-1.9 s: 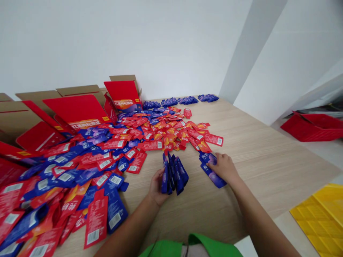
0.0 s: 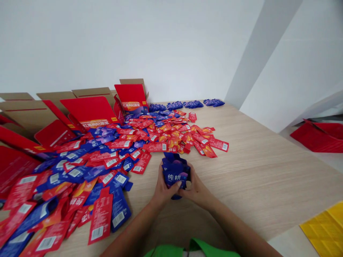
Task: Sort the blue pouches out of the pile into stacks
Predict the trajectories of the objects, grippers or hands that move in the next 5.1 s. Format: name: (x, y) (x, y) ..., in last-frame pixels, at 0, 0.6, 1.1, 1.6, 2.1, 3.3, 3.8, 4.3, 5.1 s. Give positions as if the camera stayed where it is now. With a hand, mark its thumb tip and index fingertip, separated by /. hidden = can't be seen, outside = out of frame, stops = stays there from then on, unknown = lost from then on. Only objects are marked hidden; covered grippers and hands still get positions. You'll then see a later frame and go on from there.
stack of blue pouches: (176, 174) (180, 177) (176, 174) (177, 177) (180, 168) (182, 167) (183, 166) (191, 159) (186, 163)
left hand: (179, 180)/(167, 160) (187, 185)/(173, 164) (173, 186)/(169, 162) (175, 186)/(171, 165) (174, 181)/(176, 159) (187, 180)/(183, 160) (188, 176)/(180, 157) (197, 164)/(187, 151) (195, 176)/(182, 155)
right hand: (176, 190)/(181, 161) (177, 192)/(181, 165) (173, 189)/(176, 164) (173, 191)/(176, 164) (175, 180)/(180, 160) (180, 176)/(184, 157) (179, 176)/(184, 158) (186, 168)/(189, 157) (183, 173)/(186, 155)

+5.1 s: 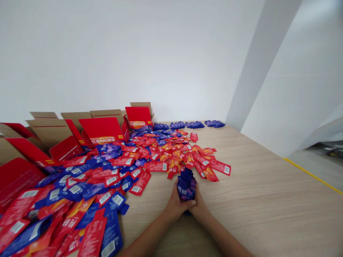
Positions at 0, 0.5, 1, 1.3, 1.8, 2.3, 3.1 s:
stack of blue pouches: (186, 186) (185, 193) (185, 189) stops
left hand: (195, 201)/(183, 177) (194, 210)/(178, 179) (193, 207)/(177, 177) (191, 203)/(177, 175) (176, 184)/(174, 179) (177, 193)/(176, 186) (179, 193)/(178, 191)
right hand: (183, 198)/(187, 177) (183, 204)/(186, 181) (182, 200)/(187, 179) (181, 198)/(185, 179) (177, 201)/(186, 180) stops

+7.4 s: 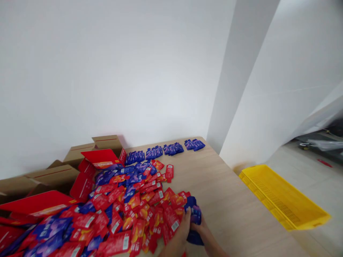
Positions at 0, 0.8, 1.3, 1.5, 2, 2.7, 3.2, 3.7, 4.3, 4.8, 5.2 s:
stack of blue pouches: (194, 217) (208, 157) (204, 154) (205, 155) (206, 156) stops
right hand: (190, 224)/(192, 207) (208, 159)/(210, 152) (205, 156)/(209, 149) (206, 156)/(212, 149) (208, 155)/(214, 150) (204, 164)/(201, 158) (188, 148)/(185, 145) (188, 151)/(187, 147) (191, 152)/(189, 148) (190, 152)/(187, 148) (182, 164)/(180, 161)

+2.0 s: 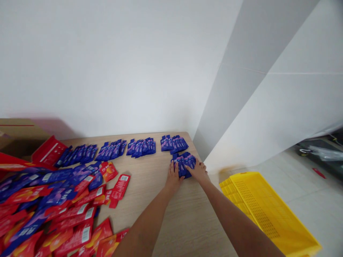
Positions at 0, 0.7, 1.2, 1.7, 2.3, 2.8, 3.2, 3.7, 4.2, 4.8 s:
pile of red and blue pouches: (56, 208) (56, 208) (56, 208) (56, 208) (56, 208) (56, 208) (56, 208) (63, 225) (64, 229) outside
left hand: (182, 176)/(177, 162) (165, 194)/(166, 178) (162, 202)/(162, 187) (162, 203)/(162, 187) (161, 203)/(162, 187) (163, 202)/(162, 187) (162, 200)/(165, 188) (70, 180)/(72, 174) (80, 188)/(80, 177) (62, 233)/(67, 211)
right hand: (187, 165)/(197, 158) (175, 183)/(173, 172) (162, 150)/(159, 145) (162, 153)/(163, 148) (165, 155)/(164, 150) (163, 156)/(160, 149) (143, 178)/(142, 171) (86, 184)/(96, 172) (76, 200)/(91, 184) outside/(76, 227)

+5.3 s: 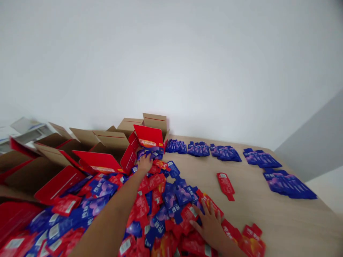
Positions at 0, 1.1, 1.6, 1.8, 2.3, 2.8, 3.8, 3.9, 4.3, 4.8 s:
red pouch: (226, 185) (226, 185) (226, 183) (232, 198) (254, 213) stops
pile of red and blue pouches: (169, 211) (169, 214) (186, 221) (185, 224) (184, 217) (196, 240) outside outside outside (180, 253)
left hand: (152, 159)/(151, 154) (167, 177)/(167, 171) (180, 202)/(183, 190) (179, 198)/(185, 194) (175, 172)/(172, 160) (197, 203)/(194, 187) (207, 234)/(204, 210) (204, 236)/(201, 215) (152, 213)/(158, 199) unknown
right hand: (192, 219)/(195, 205) (164, 181)/(166, 175) (220, 190)/(220, 183) (232, 212)/(227, 203) (191, 191)/(194, 178) (212, 214)/(208, 199) (211, 229)/(206, 216) (207, 232)/(204, 220) (216, 239)/(213, 223) (211, 233)/(211, 220)

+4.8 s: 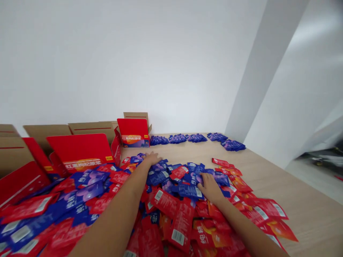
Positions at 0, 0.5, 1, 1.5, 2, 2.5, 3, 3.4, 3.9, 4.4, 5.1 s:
pile of red and blue pouches: (182, 200) (183, 207) (186, 220) (181, 212) (185, 219) (199, 228) stops
small bunch of blue pouches: hidden (206, 176) (215, 181) (214, 191) (214, 189) (224, 207) (206, 256) outside outside (182, 245) (175, 247)
blue pouch: hidden hidden hidden (192, 185) (192, 185) (205, 190) (199, 237) hidden hidden hidden hidden
blue pouch: hidden hidden hidden hidden hidden hidden hidden (208, 202) (208, 202) (204, 203) (204, 228)
right hand: (200, 183)/(198, 176) (205, 178)/(204, 170) (213, 181)/(211, 174) (211, 190)/(209, 183) (212, 188)/(212, 184) (224, 200)/(223, 196) (208, 231)/(205, 239) (220, 241)/(216, 254) outside (201, 215)/(197, 215) (202, 194)/(203, 203)

